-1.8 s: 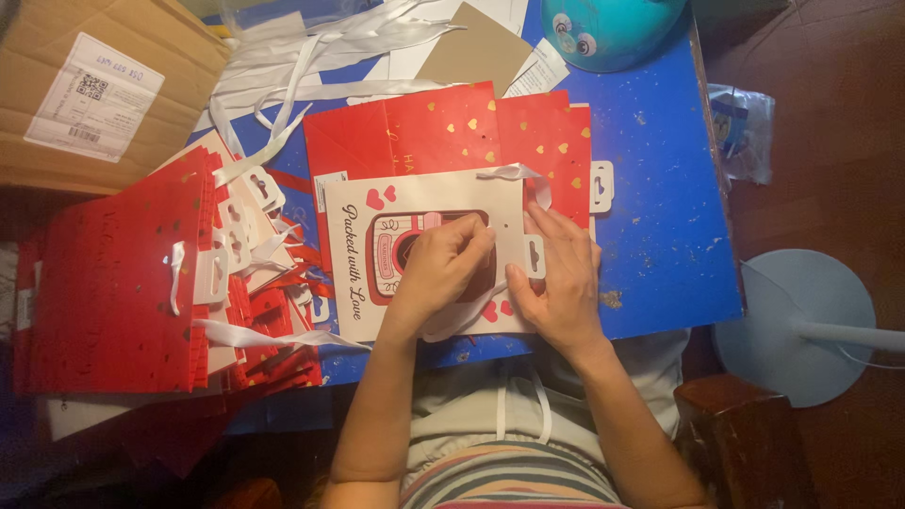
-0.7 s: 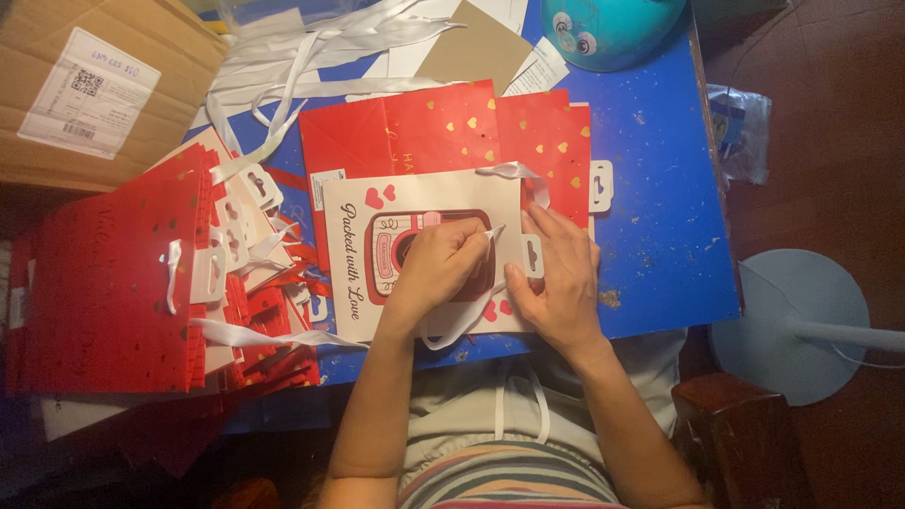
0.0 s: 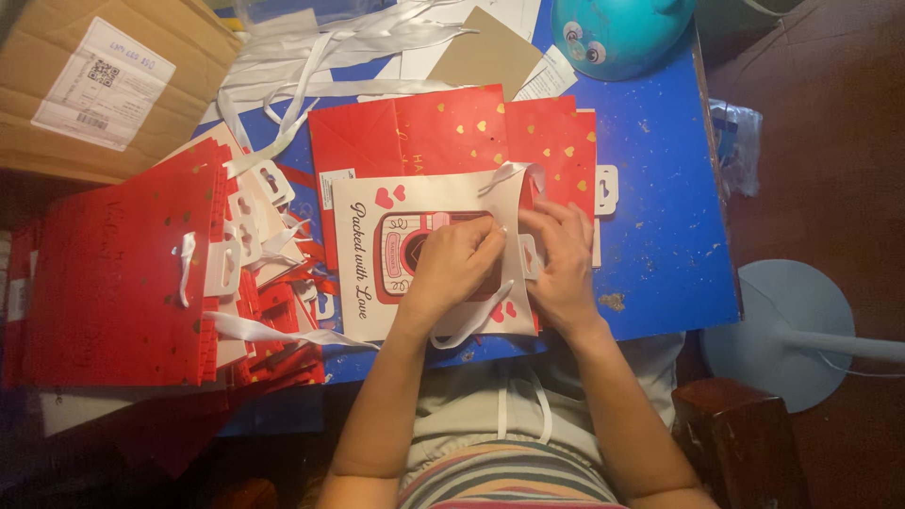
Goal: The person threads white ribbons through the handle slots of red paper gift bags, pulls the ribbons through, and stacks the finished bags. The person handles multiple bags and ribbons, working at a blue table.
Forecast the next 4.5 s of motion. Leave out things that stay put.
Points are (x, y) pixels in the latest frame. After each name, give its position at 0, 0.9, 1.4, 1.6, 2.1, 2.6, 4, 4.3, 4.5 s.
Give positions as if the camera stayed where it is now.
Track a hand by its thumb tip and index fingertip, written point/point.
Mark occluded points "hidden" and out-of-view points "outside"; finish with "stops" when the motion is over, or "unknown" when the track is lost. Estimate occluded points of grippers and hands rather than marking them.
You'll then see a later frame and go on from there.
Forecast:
white ribbon: (455, 336) (456, 327) (462, 311) (468, 306) (470, 303) (476, 290) (513, 253) (508, 258) (502, 248)
left hand: (500, 230)/(489, 247) (498, 222)/(501, 241) (503, 227)/(503, 244) (506, 226)/(505, 243) (508, 227)/(507, 244) (506, 224)/(505, 237) (500, 233)/(509, 219) (491, 223)/(501, 213) (478, 213)/(492, 207)
right hand: (512, 246)/(521, 215) (521, 243)/(525, 222) (532, 227)/(540, 213) (529, 231)/(541, 203) (519, 243)/(532, 213) (513, 246)/(528, 216) (525, 234)/(533, 211) (515, 242)/(523, 222) (514, 240)/(531, 221)

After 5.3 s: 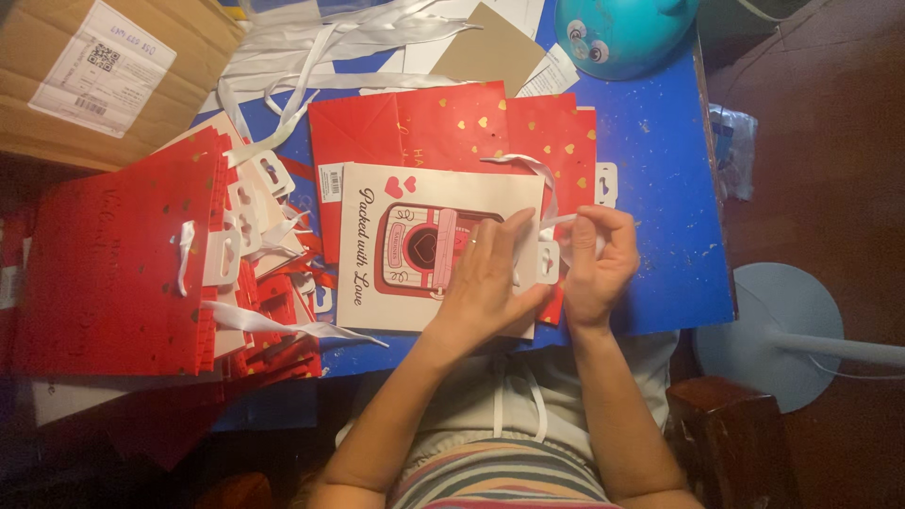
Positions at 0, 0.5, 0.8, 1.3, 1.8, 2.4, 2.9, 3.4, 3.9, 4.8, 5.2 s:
white "Packed with Love" gift bag: (440, 250) (441, 249) (443, 248) (419, 244) (427, 226) (433, 223) (433, 229) (488, 80) (158, 262) stops
white ribbon: (566, 226) (542, 218) (547, 216) (508, 237) (482, 242) (492, 244) (509, 234) (587, 135) (230, 238) stops
white ribbon: (362, 81) (362, 81) (362, 81) (362, 81) (362, 81) (362, 81) (362, 81) (362, 81) (362, 81) (366, 65) (414, 123)
left hand: (546, 285)/(526, 208) (522, 269)/(516, 232) (523, 264)/(518, 234) (496, 272)/(490, 248) (462, 282)/(459, 257) (473, 273)/(467, 248) (531, 268)/(516, 230) (566, 325)/(565, 309) (471, 312)/(475, 304) (461, 58)/(460, 44) (535, 161)/(533, 155)
right hand: (582, 218)/(582, 212) (548, 215)/(574, 172) (563, 214)/(564, 197) (513, 267)/(510, 259) (467, 299)/(457, 294) (579, 269)/(591, 208) (527, 267)/(558, 201) (608, 172)/(642, 111) (372, 224)/(370, 158) (502, 222)/(495, 202) (552, 204)/(547, 181)

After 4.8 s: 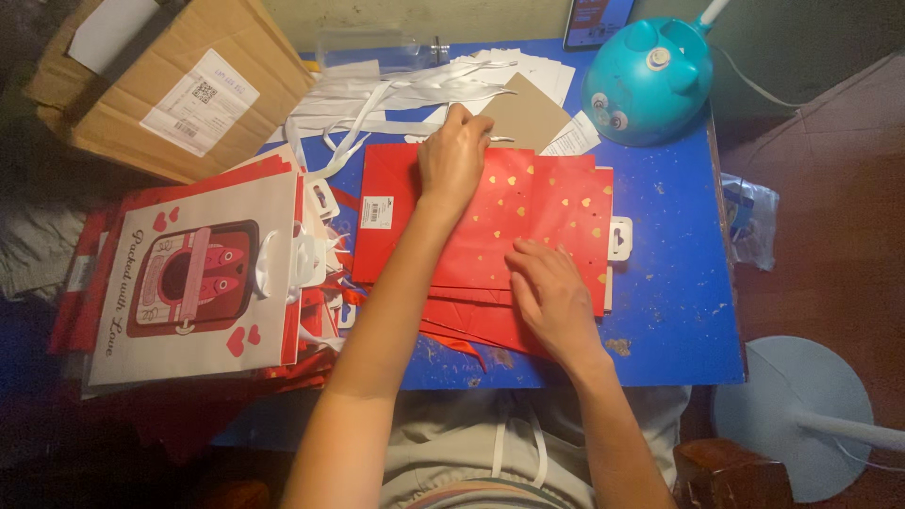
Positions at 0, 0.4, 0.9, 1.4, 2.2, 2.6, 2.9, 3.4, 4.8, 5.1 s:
red gift bag with gold hearts: (445, 216) (445, 216) (445, 216) (445, 216) (467, 254) (471, 257) stops
white ribbon: (410, 129) (444, 182) (720, 312) (671, 334) (668, 354) (667, 354) (651, 366) (636, 361) (585, 325) (566, 315)
left hand: (493, 129)/(494, 117) (552, 225)/(550, 219) (551, 282)/(548, 276) (528, 263)/(510, 231) (501, 301)/(498, 303) (513, 306)/(511, 293) (499, 292)/(498, 291) (517, 304)/(516, 294) (522, 302)/(517, 281) (512, 289)/(509, 286)
right hand: (517, 276)/(513, 257) (565, 264)/(563, 243) (870, 331)/(842, 323) (555, 269)/(554, 249) (524, 310)/(532, 300) (528, 308)/(534, 300) (535, 307)/(540, 300) stops

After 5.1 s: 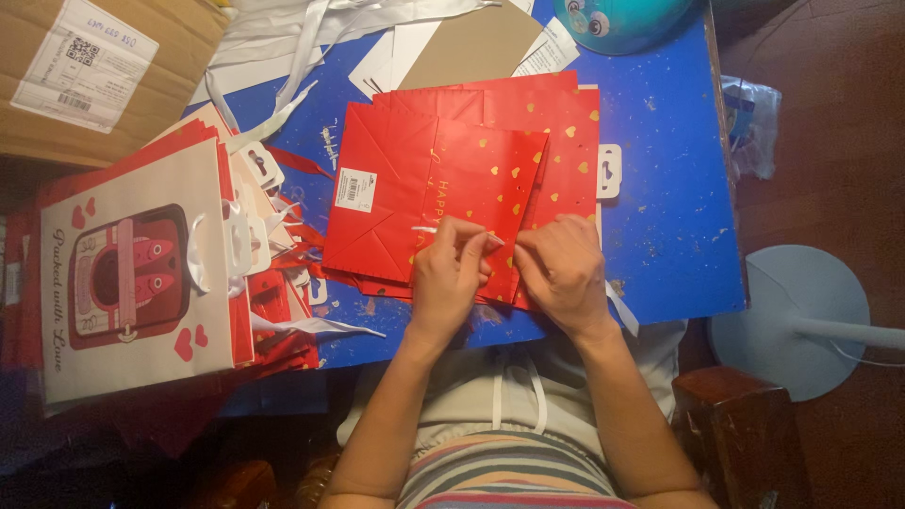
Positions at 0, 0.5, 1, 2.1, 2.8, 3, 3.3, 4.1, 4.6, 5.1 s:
white ribbon: (544, 257) (509, 247) (484, 240) (463, 232) (455, 232) (455, 233) (437, 232) (514, 276) (489, 259) (458, 276)
left hand: (486, 234)/(483, 231) (492, 239)/(488, 236) (497, 243)/(483, 226) (491, 242)/(462, 198) (483, 239)/(462, 204) (482, 238)/(461, 205) (454, 231)/(427, 203) (508, 260)/(515, 208) (464, 228)/(464, 186) (416, 275)/(439, 271)
right hand: (516, 249)/(520, 241) (518, 248)/(522, 242) (517, 249)/(522, 241) (516, 248)/(521, 240) (518, 246)/(524, 240) (517, 245)/(522, 241) (516, 246)/(523, 242) (508, 268)/(521, 222) (506, 265)/(502, 255) (513, 237)/(520, 203)

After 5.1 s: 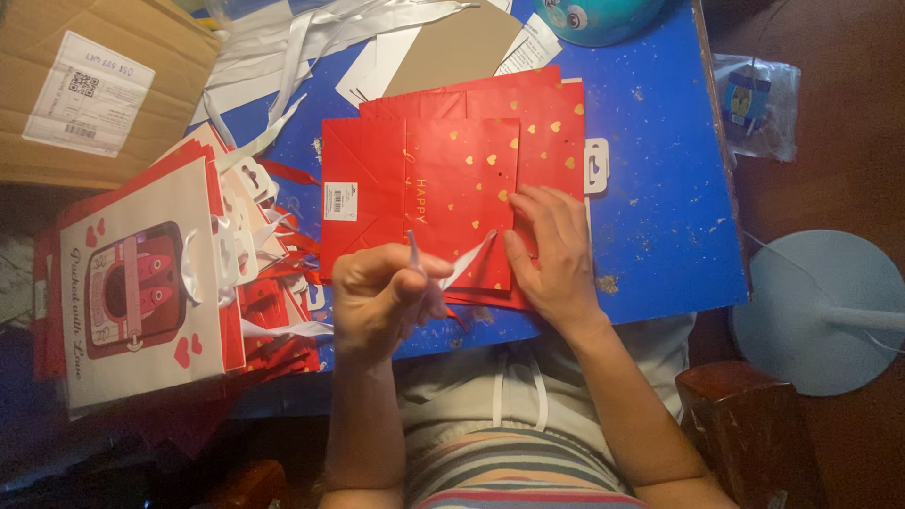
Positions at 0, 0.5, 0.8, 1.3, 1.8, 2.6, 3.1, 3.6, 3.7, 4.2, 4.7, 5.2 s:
red gift bag with gold hearts: (419, 202) (408, 215) (409, 214) (406, 223) (411, 225) (419, 222) (421, 220) (426, 220) (425, 219) (428, 226) stops
white ribbon: (450, 276) (402, 301) (440, 237) (456, 240) (455, 245) (445, 264) (444, 253) (443, 210) (439, 203) (462, 198) (454, 198) (486, 207)
left hand: (406, 276)/(432, 272) (309, 361)/(327, 341) (456, 197)/(461, 178) (465, 208)/(472, 211) (475, 207)/(477, 216) (479, 200)/(478, 183) (475, 203)/(481, 180) (423, 177)/(442, 169) (409, 174)/(432, 163) (448, 193)/(463, 165) (435, 181)/(453, 164) (473, 200)/(488, 185)
right hand: (510, 234)/(516, 199) (491, 250)/(496, 213) (496, 242)/(509, 194) (509, 229)/(508, 192) (505, 214)/(502, 186) (514, 200)/(516, 190) (519, 201)/(519, 173) (529, 193)/(528, 183) (520, 200)/(518, 177) (532, 192)/(529, 188) (516, 208)/(512, 182) (537, 197)/(535, 175)

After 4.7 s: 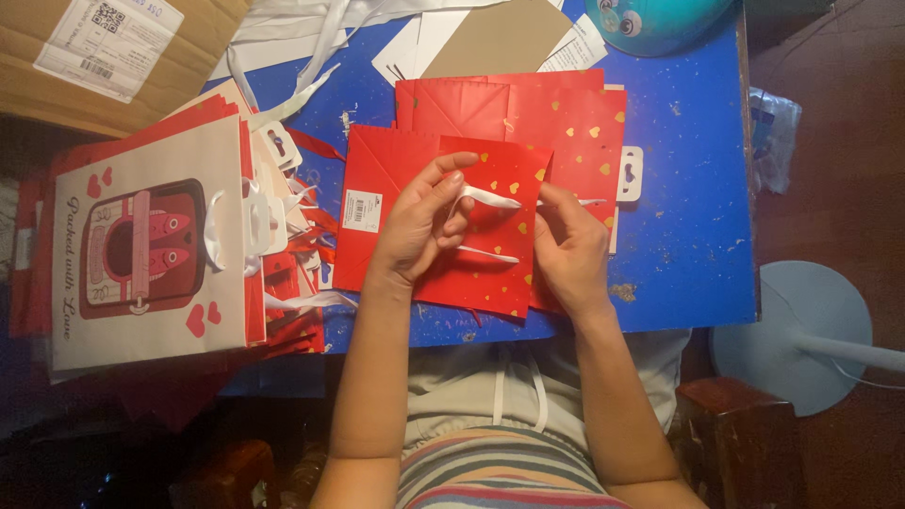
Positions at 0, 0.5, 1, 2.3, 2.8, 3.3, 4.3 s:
red gift bag with gold hearts: (443, 221) (443, 223) (445, 221) (442, 214) (425, 215) (434, 242) (554, 150)
white ribbon: (474, 195) (503, 208) (515, 207) (662, 195) (552, 250) hidden hidden
left hand: (458, 176)/(475, 161) (492, 199)/(507, 185) (498, 201)/(509, 187) (554, 255)/(525, 176) (504, 240)/(511, 189) (503, 272)/(520, 219) (484, 260)/(490, 242)
right hand: (535, 212)/(533, 186) (554, 203)/(554, 181) (556, 204)/(561, 195) (722, 213)/(701, 194) (572, 252)/(545, 264) (497, 324)/(492, 311) (623, 231)/(663, 181)

